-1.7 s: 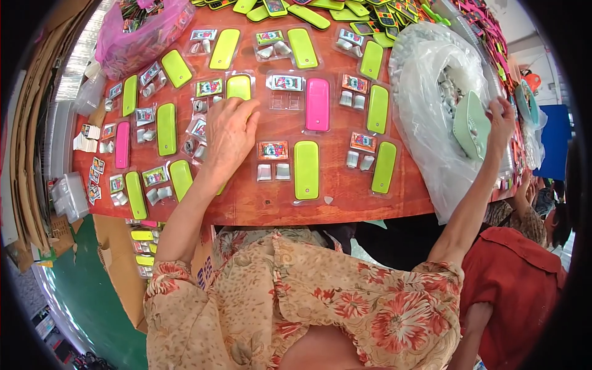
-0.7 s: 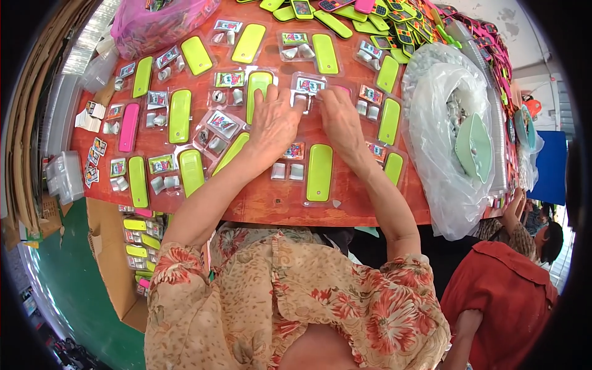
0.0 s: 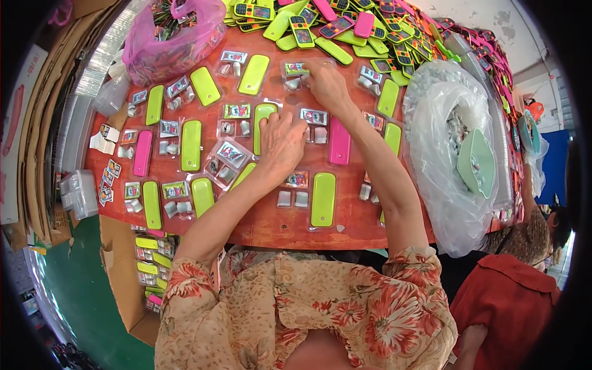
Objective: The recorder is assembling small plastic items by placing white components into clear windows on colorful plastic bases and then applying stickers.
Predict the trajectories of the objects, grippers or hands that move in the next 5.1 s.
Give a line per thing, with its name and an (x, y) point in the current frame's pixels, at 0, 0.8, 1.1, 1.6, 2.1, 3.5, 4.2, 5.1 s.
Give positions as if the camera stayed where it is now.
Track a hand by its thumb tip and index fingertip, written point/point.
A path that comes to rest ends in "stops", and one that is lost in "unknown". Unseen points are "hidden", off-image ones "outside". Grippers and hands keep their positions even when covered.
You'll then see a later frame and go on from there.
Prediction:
clear blister tray with green toy phone: (301, 76) (312, 80) stops
left hand: (304, 135)/(303, 130) (273, 101)/(272, 89) (266, 101)/(264, 90) (288, 92)/(291, 88) (295, 88)/(299, 85) (294, 84)/(290, 80) (309, 90)/(305, 82) (310, 96)/(308, 86)
right hand: (310, 76)/(309, 68) (298, 94)/(296, 84) (301, 77)/(300, 73) (313, 88)/(316, 79) (316, 81)/(315, 77) (377, 87)/(380, 82) (376, 81)/(378, 77) (360, 85)/(361, 84)

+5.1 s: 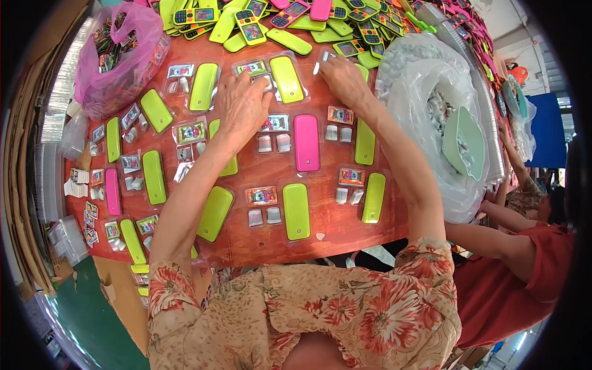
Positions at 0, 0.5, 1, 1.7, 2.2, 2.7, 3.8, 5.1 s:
left hand: (270, 97)/(266, 86) (308, 81)/(316, 75) (312, 80)/(311, 81) (313, 77)/(312, 76) (162, 101)/(169, 91) (179, 98)/(181, 94) (164, 99)/(168, 84) (192, 145)/(201, 138)
right hand: (326, 73)/(326, 72) (326, 74)/(325, 70) (337, 75)/(336, 72) (340, 69)/(344, 70) (199, 78)/(203, 70) (199, 75)/(203, 70) (207, 153)/(187, 150) (213, 167)/(207, 159)

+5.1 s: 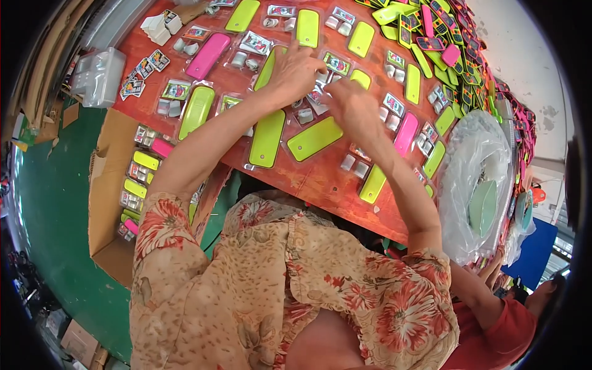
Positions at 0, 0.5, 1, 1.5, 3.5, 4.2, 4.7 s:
left hand: (313, 73)/(323, 74) (295, 142)/(292, 128) (310, 159)/(308, 142) (319, 166)/(318, 147) (238, 155)/(236, 143) (232, 151)/(229, 136) (238, 145)/(238, 129)
right hand: (329, 102)/(329, 93) (317, 114)/(321, 108) (312, 117)/(322, 115) (318, 108)/(323, 100) (260, 127)/(261, 119) (242, 125)/(241, 118) (272, 133)/(271, 131)

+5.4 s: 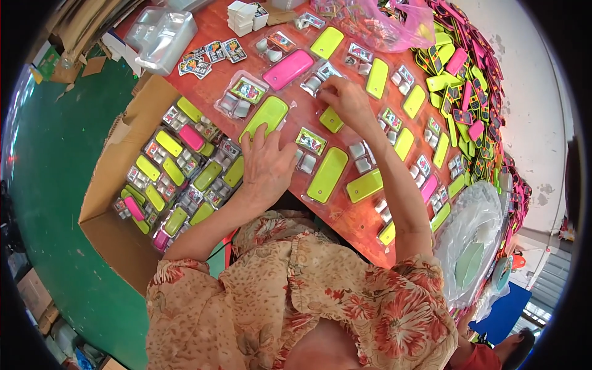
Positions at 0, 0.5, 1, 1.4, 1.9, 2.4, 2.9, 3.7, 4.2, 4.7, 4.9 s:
left hand: (291, 156)/(288, 154) (288, 133)/(288, 119) (304, 78)/(308, 74) (306, 88)/(308, 86) (305, 90)/(306, 89) (306, 91)/(306, 89) (306, 92)/(308, 90) (306, 93)/(308, 92) (306, 94)/(312, 89) stops
right hand: (325, 95)/(329, 88) (333, 87)/(334, 83) (352, 77)/(352, 72) (329, 97)/(325, 89) (333, 96)/(327, 93) (332, 100)/(331, 93) (336, 103)/(331, 94) (330, 98)/(330, 95) (332, 98)/(338, 96) (329, 97)/(333, 94) (326, 96)/(331, 95)

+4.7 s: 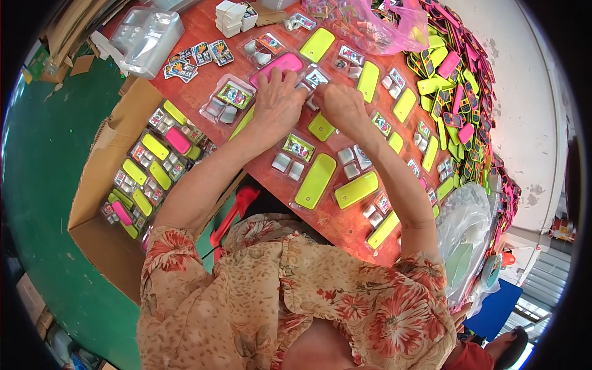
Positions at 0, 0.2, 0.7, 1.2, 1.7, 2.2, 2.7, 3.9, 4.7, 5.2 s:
left hand: (297, 98)/(302, 94) (297, 98)/(303, 94) (298, 96)/(301, 90) (311, 103)/(307, 101) (316, 98)/(320, 90) (315, 85)/(313, 86) (321, 95)/(320, 79) (294, 97)/(300, 93) (298, 101)/(300, 95) (302, 97)/(304, 90)
right hand: (320, 101)/(324, 97) (316, 100)/(322, 99) (314, 102)/(317, 99) (323, 112)/(324, 109) (337, 96)/(338, 98) (318, 97)/(318, 93) (330, 92)/(328, 75) (314, 104)/(313, 99) (360, 73)/(358, 71) (358, 74)/(349, 69)

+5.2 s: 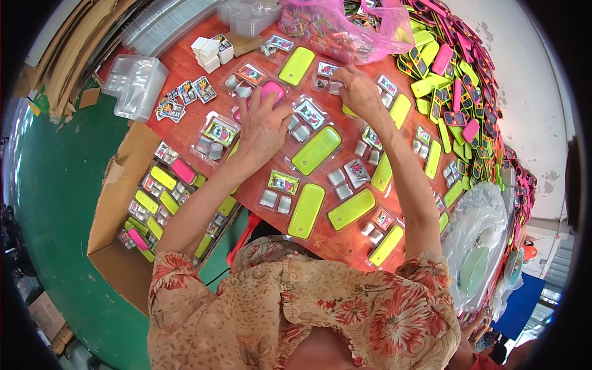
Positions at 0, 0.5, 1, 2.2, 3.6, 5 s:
left hand: (290, 121)/(291, 113) (258, 102)/(257, 92) (255, 98)/(254, 89) (255, 49)/(253, 40) (191, 94)/(193, 87) (212, 104)/(214, 100)
right hand: (346, 86)/(337, 83) (326, 82)/(327, 79) (337, 84)/(334, 83) (291, 51)/(292, 43) (278, 52)/(282, 46) (255, 83)/(256, 79)

